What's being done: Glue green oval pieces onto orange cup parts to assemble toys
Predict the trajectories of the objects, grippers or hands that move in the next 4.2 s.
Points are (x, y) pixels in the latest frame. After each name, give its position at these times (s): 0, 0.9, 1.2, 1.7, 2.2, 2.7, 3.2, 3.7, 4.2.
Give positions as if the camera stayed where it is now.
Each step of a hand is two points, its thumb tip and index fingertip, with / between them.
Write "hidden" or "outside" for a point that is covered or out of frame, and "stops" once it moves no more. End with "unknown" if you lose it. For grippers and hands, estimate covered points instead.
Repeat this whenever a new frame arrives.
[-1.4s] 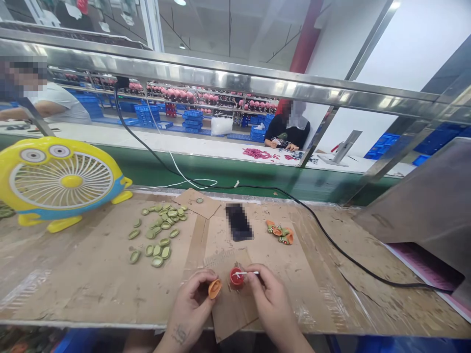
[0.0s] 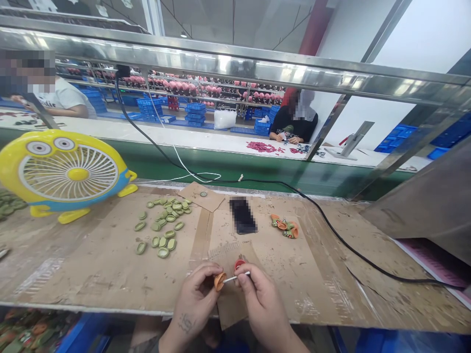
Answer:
white glue applicator stick: (236, 277) (250, 267) (237, 276) (249, 263) (244, 271) (240, 270) (251, 265) (248, 267) (238, 271)
left hand: (222, 280)/(224, 275) (220, 280)/(220, 263) (222, 282)/(225, 266) (221, 280)/(221, 271) (221, 281)/(221, 268) (222, 283)/(224, 271) (220, 276)/(220, 267) (219, 275)/(217, 262) (215, 274)/(218, 255)
right hand: (241, 272)/(234, 280) (251, 264)/(245, 272) (241, 271)/(236, 279) (251, 261)/(247, 269) (248, 265)/(243, 273) (243, 265)/(239, 275) (253, 260)/(249, 268) (250, 261)/(246, 271) (241, 265)/(237, 273)

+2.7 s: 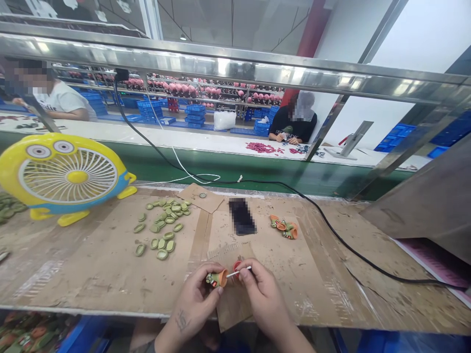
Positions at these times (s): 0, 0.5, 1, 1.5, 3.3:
white glue applicator stick: (238, 272) (250, 266) (246, 268) (237, 273) hidden
left hand: (221, 285)/(223, 272) (218, 278)/(219, 268) (218, 276)/(216, 263) (214, 275)/(217, 256) (213, 282)/(220, 262)
right hand: (241, 267)/(237, 276) (251, 262)/(248, 270) (249, 262)/(244, 272) (240, 266)/(236, 274) (198, 242)/(191, 243)

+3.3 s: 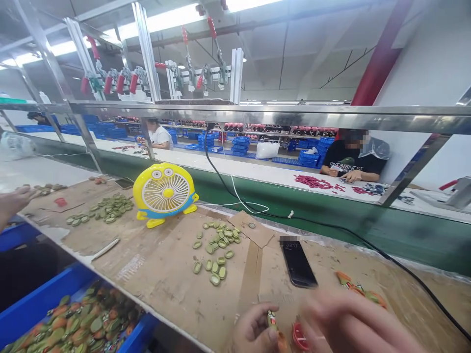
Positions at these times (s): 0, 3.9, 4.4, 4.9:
orange and green toy: hidden (380, 305) (346, 338) outside
right hand: (274, 279)/(266, 277) (379, 311)/(384, 301) unknown

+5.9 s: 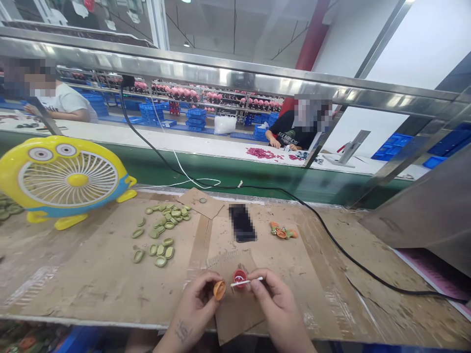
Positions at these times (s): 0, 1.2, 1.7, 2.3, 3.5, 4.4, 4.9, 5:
white glue applicator stick: (247, 282) (239, 286) (246, 278) (235, 280) (245, 277) (238, 277) (248, 276) (248, 274)
orange and green toy: (219, 290) (221, 291) (216, 278) (218, 283) (217, 286) (217, 288) (214, 282) (214, 282)
left hand: (221, 290)/(222, 284) (222, 294)/(227, 284) (217, 284)/(218, 269) (220, 287)/(220, 271) (220, 294)/(219, 279) (220, 295)/(223, 278) (217, 287)/(214, 277) (218, 286)/(215, 276)
right hand: (251, 277)/(245, 284) (244, 282)/(239, 291) (249, 274)/(244, 282) (239, 275)/(235, 282) (249, 272)/(245, 280) (243, 274)/(238, 283) (249, 271)/(246, 278) (250, 269)/(246, 277)

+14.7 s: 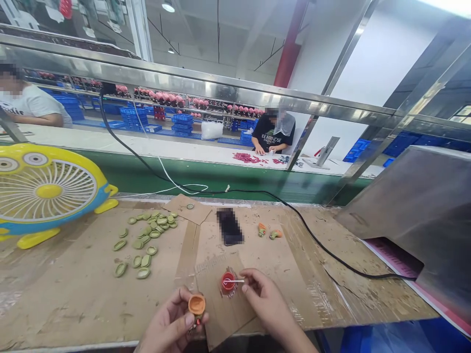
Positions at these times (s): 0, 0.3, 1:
orange and green toy: (197, 308) (210, 292) (203, 292)
left hand: (196, 309)/(193, 302) (210, 297)/(208, 282) (207, 292)/(205, 282)
right hand: (243, 284)/(239, 276) (235, 278)/(229, 280) (239, 271)/(234, 277)

